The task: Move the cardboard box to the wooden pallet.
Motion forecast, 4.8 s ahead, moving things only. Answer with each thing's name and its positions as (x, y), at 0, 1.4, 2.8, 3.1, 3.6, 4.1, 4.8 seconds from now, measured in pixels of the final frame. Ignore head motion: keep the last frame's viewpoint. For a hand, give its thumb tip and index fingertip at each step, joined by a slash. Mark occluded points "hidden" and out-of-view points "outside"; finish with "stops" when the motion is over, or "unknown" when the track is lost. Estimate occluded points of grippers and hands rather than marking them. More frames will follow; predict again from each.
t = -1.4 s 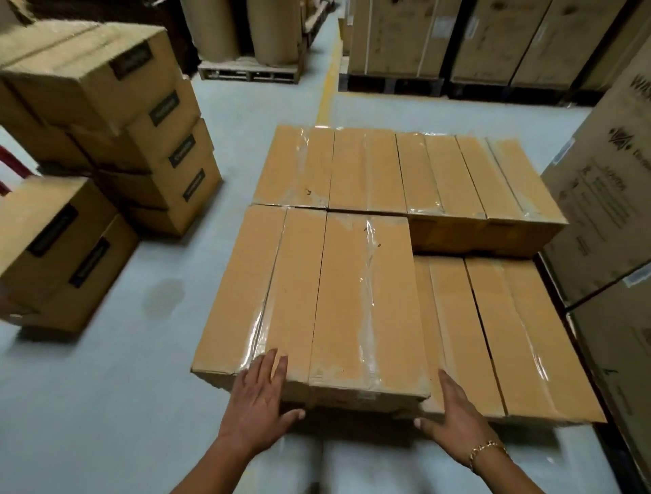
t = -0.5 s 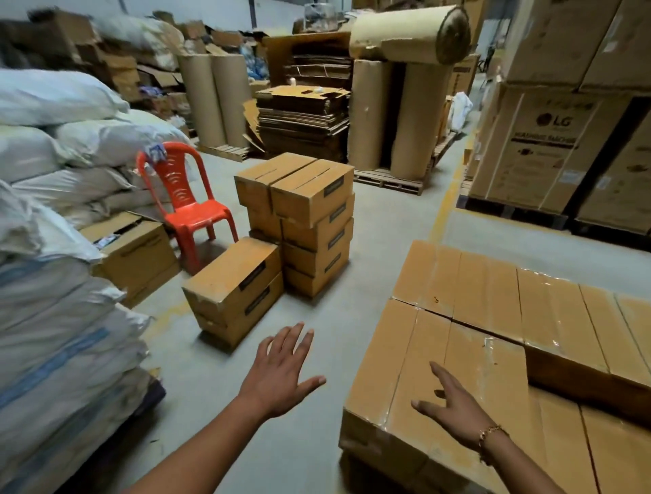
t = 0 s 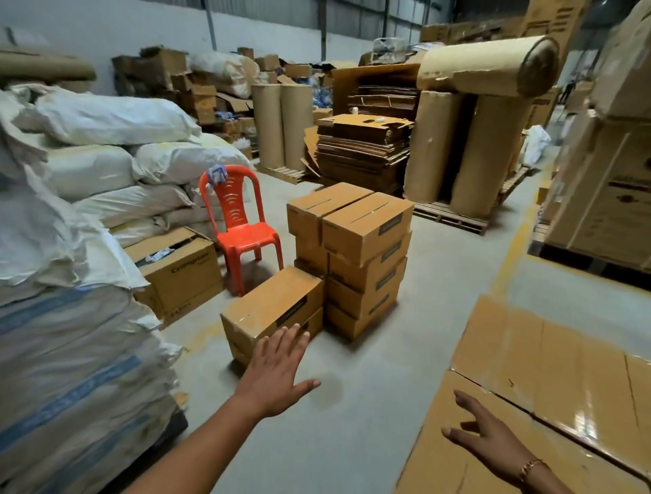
taped brown cardboard box: (273, 307) (273, 307) (277, 301) (283, 295) (310, 296) (359, 363) outside
left hand: (320, 374)/(307, 327) (236, 279)/(228, 278) (241, 296)/(238, 301) (246, 282)/(239, 292) (257, 279)/(247, 281) (274, 333)/(278, 339) outside
right hand: (441, 429)/(451, 391) (267, 291)/(277, 291) (261, 305)/(275, 310) (270, 293)/(289, 302) (291, 298)/(318, 308) (319, 392)/(372, 412) outside

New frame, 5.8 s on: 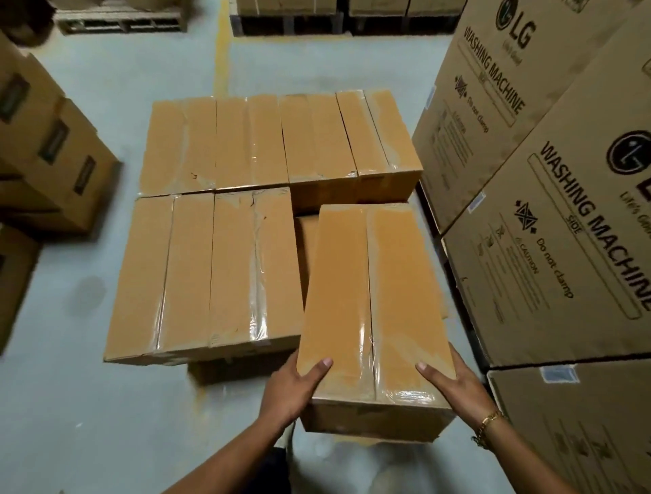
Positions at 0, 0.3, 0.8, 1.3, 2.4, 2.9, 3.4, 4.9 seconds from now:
taped brown cardboard box: (373, 312) (390, 312) (361, 307) (353, 303) (345, 280) (342, 264) stops
left hand: (330, 356)/(314, 351) (358, 361)/(336, 357) (338, 357)/(321, 353) (349, 390)/(307, 346) (331, 356)/(302, 321) (327, 341)/(299, 306) (325, 335)/(299, 303) (313, 335)/(298, 309)
right hand: (416, 361)/(432, 338) (431, 354)/(439, 329) (397, 343)/(406, 325) (386, 376)/(402, 328) (382, 350)/(396, 306) (379, 334)/(392, 292) (378, 330)/(391, 287) (380, 325)/(392, 290)

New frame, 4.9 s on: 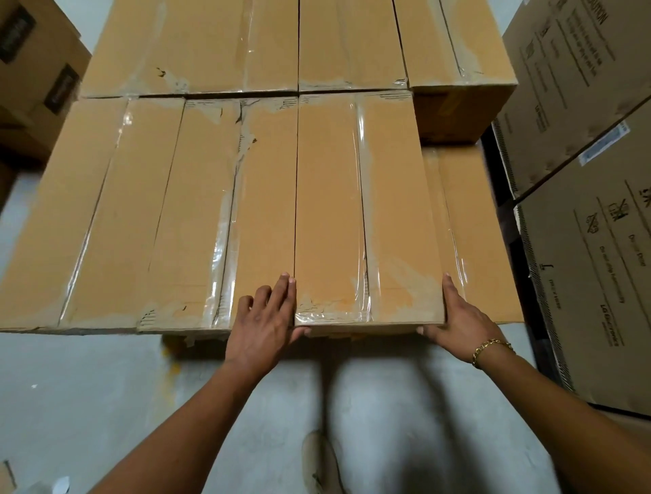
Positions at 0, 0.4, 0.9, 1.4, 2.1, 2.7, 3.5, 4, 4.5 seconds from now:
left hand: (304, 330)/(284, 284) (249, 380)/(216, 321) unknown
right hand: (419, 328)/(447, 271) (442, 374)/(461, 312) unknown

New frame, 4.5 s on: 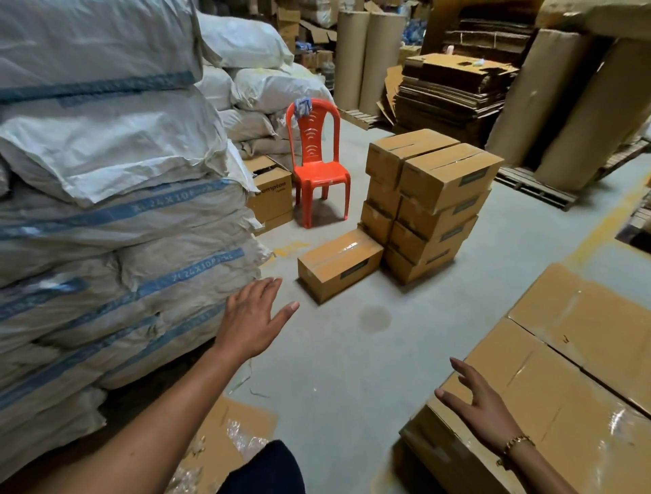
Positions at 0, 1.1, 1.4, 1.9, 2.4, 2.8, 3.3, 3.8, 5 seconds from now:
taped brown cardboard box: (340, 264) (340, 264) (340, 264) (340, 264) (340, 264) (347, 263) (344, 253) (355, 245) (505, 315)
left hand: (296, 301)/(280, 277) (333, 196)/(324, 193) (346, 204)/(339, 202) (337, 205)/(329, 207) (319, 236)/(313, 238) (315, 253)/(308, 257) (317, 242)/(312, 245) (334, 223)/(328, 229) (463, 233)/(473, 243)
right hand: (436, 392)/(449, 359) (402, 242)/(415, 233) (400, 238)/(410, 233) (369, 226)/(375, 227) (336, 255)/(344, 262) (331, 270)/(334, 281) (335, 253)/(343, 262) (360, 238)/(368, 245) (464, 277)/(496, 320)

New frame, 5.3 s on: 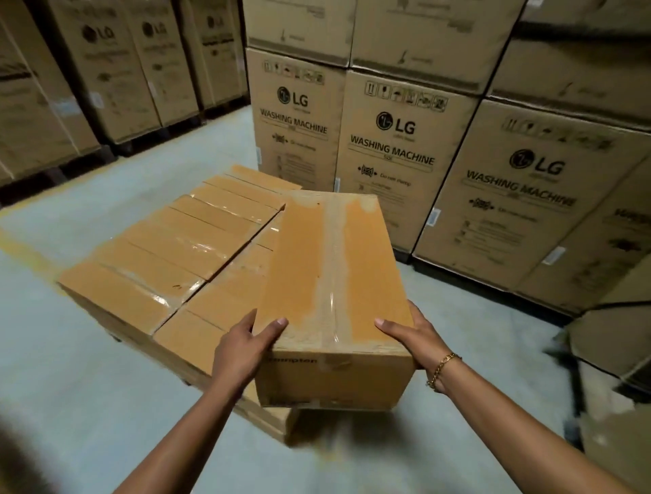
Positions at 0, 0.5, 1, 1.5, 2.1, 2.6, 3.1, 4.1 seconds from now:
taped brown cardboard box: (334, 290) (393, 230) (404, 184) (401, 177) (379, 195) (371, 218) (368, 219) (346, 211)
left hand: (284, 314)/(255, 304) (364, 232)/(346, 233) (386, 186)/(365, 190) (405, 179)/(384, 195) (396, 215)/(383, 216) (408, 232)/(384, 236) (403, 245)/(380, 247) (377, 238)/(353, 239)
right hand: (375, 316)/(390, 298) (426, 241)/(433, 233) (432, 189)/(436, 182) (429, 172)/(423, 168) (411, 186)/(396, 190) (402, 223)/(390, 215) (411, 230)/(391, 212) (386, 224)/(370, 204)

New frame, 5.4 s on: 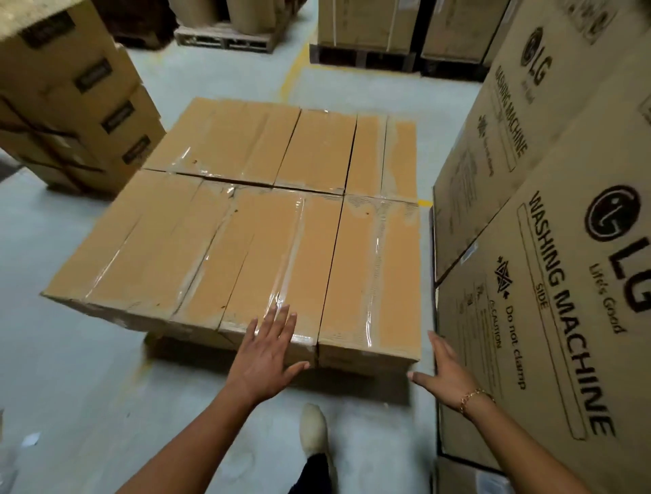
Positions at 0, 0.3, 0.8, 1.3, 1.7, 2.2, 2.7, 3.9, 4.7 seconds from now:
taped brown cardboard box with black label: (46, 36) (46, 36) (46, 36) (46, 36) (46, 36) (46, 36) (46, 36) (46, 36) (37, 47)
left hand: (308, 358)/(289, 310) (220, 397)/(197, 320) outside outside outside outside outside outside outside
right hand: (406, 374)/(429, 330) (389, 408)/(404, 336) (139, 360)/(175, 272) outside outside outside outside outside outside

